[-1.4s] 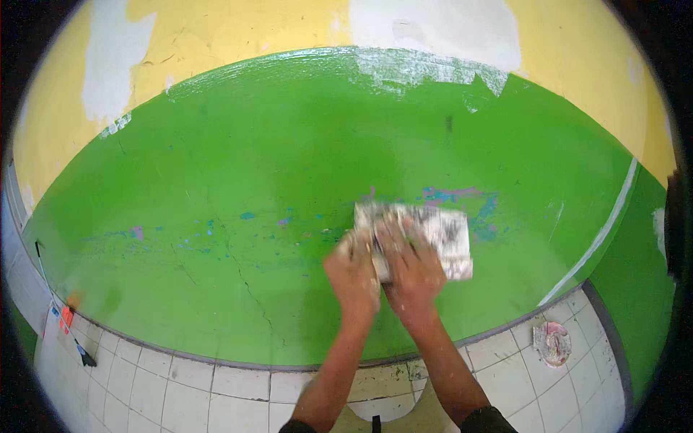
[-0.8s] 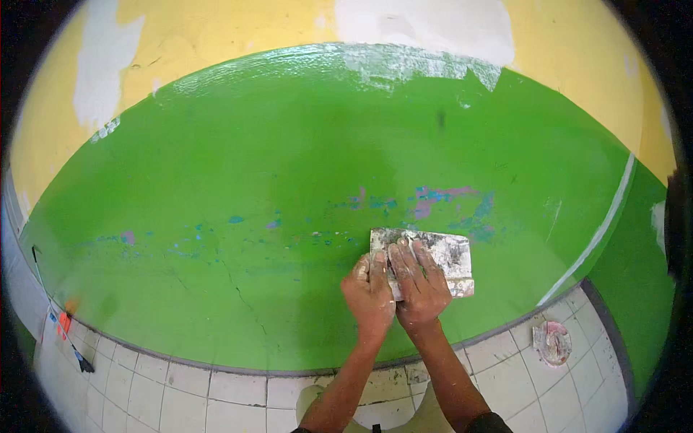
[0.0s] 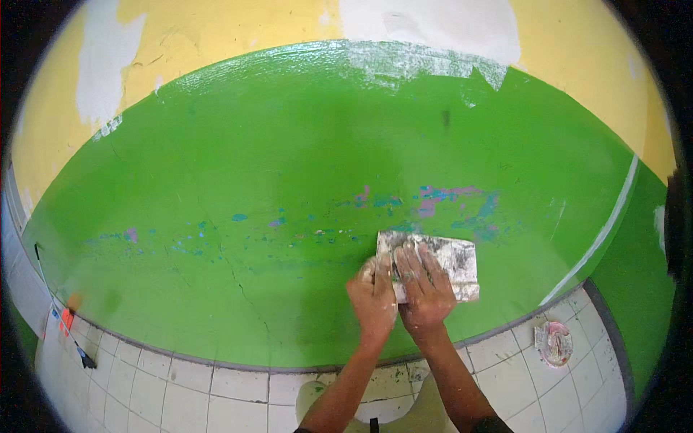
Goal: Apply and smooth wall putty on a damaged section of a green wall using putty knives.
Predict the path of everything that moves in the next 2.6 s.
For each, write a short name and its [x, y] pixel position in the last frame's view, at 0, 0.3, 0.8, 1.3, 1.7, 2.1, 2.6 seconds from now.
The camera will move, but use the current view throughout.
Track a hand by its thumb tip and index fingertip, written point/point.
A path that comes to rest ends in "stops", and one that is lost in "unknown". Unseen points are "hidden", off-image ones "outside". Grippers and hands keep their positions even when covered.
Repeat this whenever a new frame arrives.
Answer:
wide putty-stained scraper: [429, 266] [427, 266] [429, 238] [446, 264] [478, 229] [495, 235] [513, 190]
left hand: [385, 255]/[390, 267] [381, 260]/[386, 272] [386, 233]/[393, 242] [405, 252]/[412, 254] [435, 219]/[438, 234] [459, 232]/[463, 237] [480, 185]/[481, 196]
right hand: [408, 273]/[403, 251] [404, 275]/[400, 254] [413, 259]/[408, 231] [431, 268]/[427, 245] [459, 240]/[456, 218] [482, 246]/[480, 227] [498, 205]/[500, 183]

